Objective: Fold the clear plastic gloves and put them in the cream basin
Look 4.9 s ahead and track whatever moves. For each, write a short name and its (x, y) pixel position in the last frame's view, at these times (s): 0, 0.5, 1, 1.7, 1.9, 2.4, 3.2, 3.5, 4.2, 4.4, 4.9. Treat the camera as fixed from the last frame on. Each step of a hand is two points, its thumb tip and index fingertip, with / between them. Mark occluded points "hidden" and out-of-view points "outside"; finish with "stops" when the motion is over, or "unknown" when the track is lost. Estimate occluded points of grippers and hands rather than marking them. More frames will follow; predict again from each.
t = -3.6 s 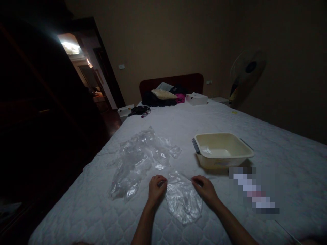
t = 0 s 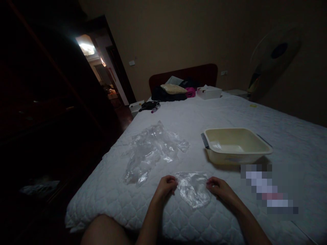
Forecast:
clear plastic glove: (193, 189) (193, 189) (194, 189) (194, 190) (195, 192) (195, 191) (194, 191) (190, 193) stops
left hand: (180, 183)/(177, 181) (178, 182)/(177, 180) (178, 185)/(177, 180) (178, 185)/(177, 180) (176, 186)/(178, 185) (175, 192)/(182, 189) (182, 202)/(188, 189) (183, 213)/(187, 197) stops
right hand: (207, 185)/(207, 185) (207, 185)/(208, 185) (207, 184)/(207, 183) (207, 184)/(207, 184) (208, 184)/(208, 184) (216, 181)/(210, 173) (190, 213)/(189, 190) (192, 212)/(189, 191) (188, 209)/(183, 189) (192, 208)/(186, 188) unknown

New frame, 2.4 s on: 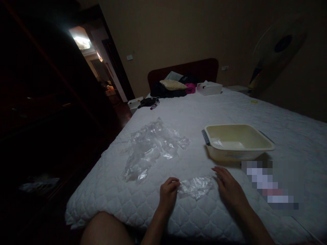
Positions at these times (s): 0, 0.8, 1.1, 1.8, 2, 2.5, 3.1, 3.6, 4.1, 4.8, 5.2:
clear plastic glove: (196, 187) (194, 187) (190, 189) (188, 190) (188, 191) (188, 188) (189, 188) (189, 188) (190, 187) (186, 180) (186, 184)
left hand: (176, 188)/(182, 186) (182, 199)/(188, 186) (183, 209)/(188, 194) (183, 209)/(186, 194) (183, 209)/(187, 194) (183, 209)/(187, 193) (183, 209)/(187, 194) (182, 209)/(187, 194) (181, 210)/(186, 194) (181, 207)/(183, 190) (177, 206)/(182, 200)
right hand: (216, 178)/(210, 169) (191, 209)/(189, 186) (193, 208)/(189, 188) (189, 205)/(184, 185) (192, 204)/(186, 185) unknown

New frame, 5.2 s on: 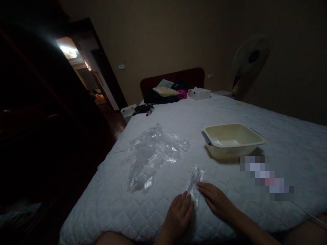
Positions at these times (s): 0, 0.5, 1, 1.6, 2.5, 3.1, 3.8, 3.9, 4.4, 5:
clear plastic glove: (194, 186) (195, 191) (196, 192) (194, 185) (192, 184) (193, 187) stops
left hand: (190, 209)/(193, 202) (191, 195)/(194, 192) (191, 196)/(193, 188) (190, 193)/(192, 191) (187, 189)/(186, 181) (186, 188)/(188, 181) (188, 189)/(189, 181) (189, 191)/(193, 184) (188, 193)/(192, 184) (187, 192)/(192, 181)
right hand: (206, 196)/(197, 189) (206, 196)/(197, 191) (205, 197)/(197, 190) (202, 191)/(198, 190) (200, 185)/(199, 181) (198, 186)/(196, 185) (197, 185)/(194, 183) (197, 185)/(194, 183) (203, 185)/(200, 180) (200, 199)/(194, 184)

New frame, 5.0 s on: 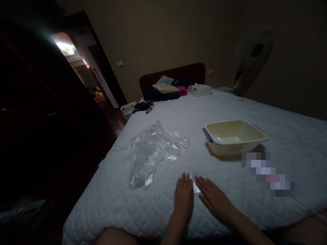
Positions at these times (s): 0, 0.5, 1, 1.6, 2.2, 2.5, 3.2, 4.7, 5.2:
clear plastic glove: (195, 184) (194, 184) (194, 183) (198, 185) (199, 187) (193, 180) (202, 175) (213, 139) hidden
left hand: (188, 189)/(193, 178) (187, 189)/(192, 179) (187, 189)/(192, 180) (191, 194)/(194, 182) (188, 187)/(191, 187) (187, 184)/(188, 183) (190, 186)/(191, 183) unknown

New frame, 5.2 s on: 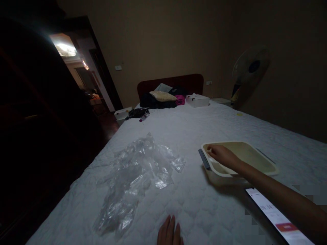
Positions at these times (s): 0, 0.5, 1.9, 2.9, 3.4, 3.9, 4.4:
clear plastic glove: hidden (162, 178) (166, 223) (171, 222) (170, 223) (173, 233) outside
left hand: (177, 231)/(178, 225) (176, 241)/(180, 227) (166, 231)/(168, 229) (157, 228)/(158, 228) (147, 232)/(153, 219) (155, 230)/(157, 222) (143, 231)/(159, 234)
right hand: (208, 152)/(207, 152) (175, 187)/(169, 181) (177, 231)/(172, 232) (181, 219)/(181, 219) (187, 214)/(186, 208) (193, 224)/(191, 220) (174, 227)/(174, 207)

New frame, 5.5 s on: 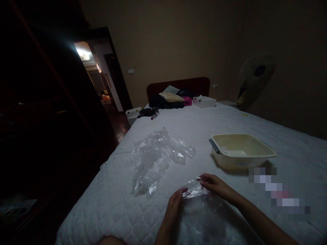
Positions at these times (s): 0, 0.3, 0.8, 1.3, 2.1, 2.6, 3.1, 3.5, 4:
clear plastic glove: (198, 206) (202, 200) (203, 200) (204, 201) (204, 201) (203, 201) (202, 195) (198, 196) (196, 193)
left hand: (181, 190)/(186, 190) (179, 188)/(183, 186) (179, 187)/(181, 182) (180, 185)/(181, 183) (180, 185)/(179, 181) (181, 185)/(181, 183) (182, 188)/(178, 179) (188, 195)/(187, 185) (188, 196)/(186, 183)
right hand: (200, 181)/(197, 180) (202, 182)/(200, 182) (202, 173)/(199, 173) (197, 170)/(196, 173) (199, 171)/(196, 168) (197, 170)/(198, 172) (192, 164)/(192, 158) (193, 169)/(189, 163) unknown

